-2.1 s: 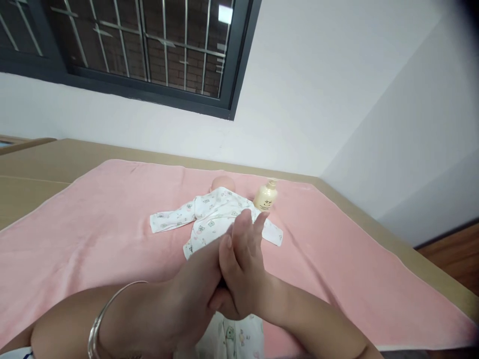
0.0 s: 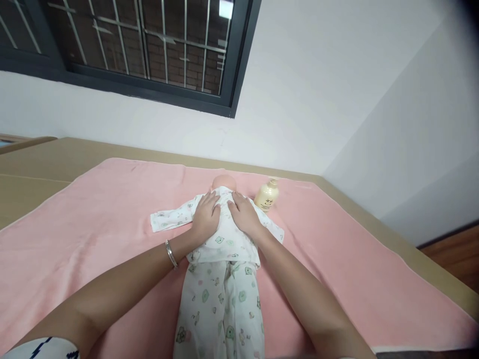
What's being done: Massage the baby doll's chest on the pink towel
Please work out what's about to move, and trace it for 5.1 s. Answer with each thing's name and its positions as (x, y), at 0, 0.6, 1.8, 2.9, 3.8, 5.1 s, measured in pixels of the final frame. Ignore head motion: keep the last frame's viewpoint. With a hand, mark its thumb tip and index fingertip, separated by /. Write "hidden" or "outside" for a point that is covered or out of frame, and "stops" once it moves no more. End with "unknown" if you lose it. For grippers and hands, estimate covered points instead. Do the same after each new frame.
right hand: (229, 200)/(230, 192) (230, 200)/(229, 198) (227, 203)/(228, 193) (225, 206)/(223, 202) (228, 201)/(231, 198) (227, 200)/(225, 195)

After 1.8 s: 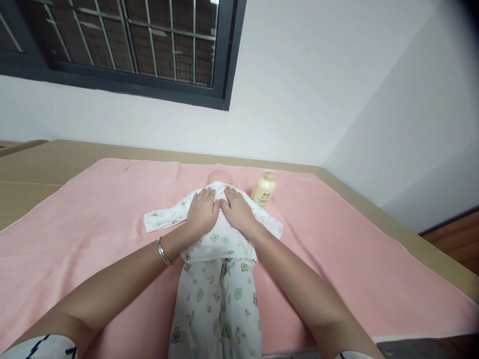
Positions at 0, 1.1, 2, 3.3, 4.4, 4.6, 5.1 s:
left hand: (216, 199)/(215, 190) (214, 193)/(215, 191) (217, 199)/(214, 191) (215, 198)/(217, 191) (210, 197)/(213, 191) (214, 198)/(215, 190) (240, 164)/(254, 171)
right hand: (222, 198)/(223, 188) (220, 202)/(217, 197) (223, 196)/(227, 193) (222, 196)/(220, 191) (219, 199)/(217, 185) (225, 197)/(222, 190) (267, 182)/(265, 166)

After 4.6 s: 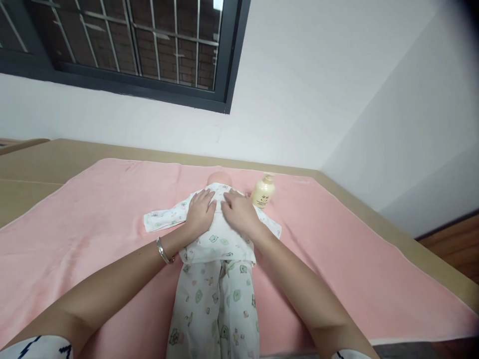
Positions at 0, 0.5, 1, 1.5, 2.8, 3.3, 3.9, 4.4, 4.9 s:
left hand: (214, 200)/(215, 192) (240, 167)/(254, 174) (239, 163)/(257, 169) (208, 163)/(230, 168) (234, 201)/(235, 181) (237, 208)/(223, 176) (188, 174)/(177, 131) (206, 196)/(212, 186) (205, 197)/(212, 188)
right hand: (225, 199)/(222, 192) (266, 185)/(264, 170) (265, 179)/(262, 176) (259, 179)/(259, 175) (230, 207)/(234, 175) (232, 255)/(218, 189) outside/(183, 252) (216, 200)/(211, 188) (213, 206)/(209, 194)

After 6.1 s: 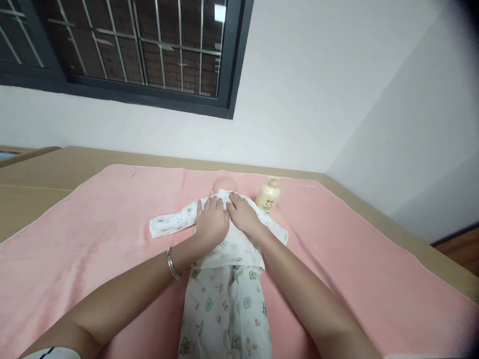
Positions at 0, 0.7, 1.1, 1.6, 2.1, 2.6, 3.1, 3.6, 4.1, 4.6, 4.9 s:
left hand: (224, 208)/(222, 199) (221, 205)/(220, 196) (222, 202)/(218, 196) (224, 209)/(222, 201) (223, 209)/(221, 200) (221, 204)/(219, 196) (219, 200)/(220, 198) (220, 202)/(224, 200) (221, 204)/(223, 199) (217, 202)/(220, 196) (214, 201)/(218, 196)

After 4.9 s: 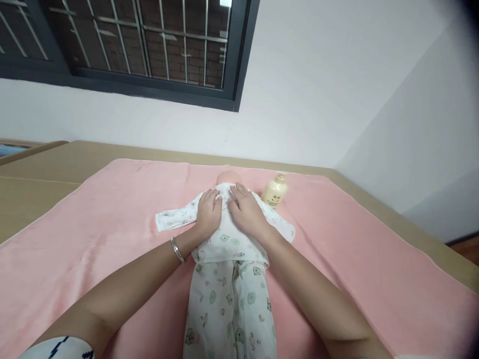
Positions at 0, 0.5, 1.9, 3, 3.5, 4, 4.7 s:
left hand: (218, 196)/(222, 191) (218, 197)/(222, 191) (251, 166)/(270, 172) unknown
right hand: (229, 198)/(227, 187) (227, 199)/(224, 190) (269, 180)/(274, 171) (198, 290)/(217, 206) (199, 275)/(232, 193) (224, 205)/(230, 170) (230, 198)/(233, 190)

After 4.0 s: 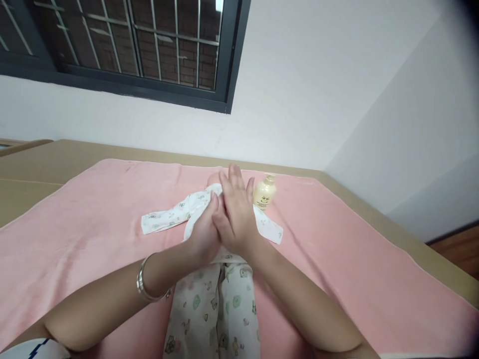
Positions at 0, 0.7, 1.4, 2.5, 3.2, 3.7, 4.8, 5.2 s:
left hand: (221, 188)/(241, 184) (210, 198)/(216, 193) (209, 197)/(214, 191) (214, 198)/(215, 193) (217, 201)/(215, 195) (217, 201)/(216, 194) (218, 206)/(217, 201) (216, 200)/(214, 198)
right hand: (208, 205)/(215, 170) (220, 199)/(224, 191) (214, 203)/(211, 193) (220, 203)/(217, 201) (222, 198)/(223, 199) (224, 196)/(225, 200) (223, 196)/(225, 201) (223, 199)/(224, 208)

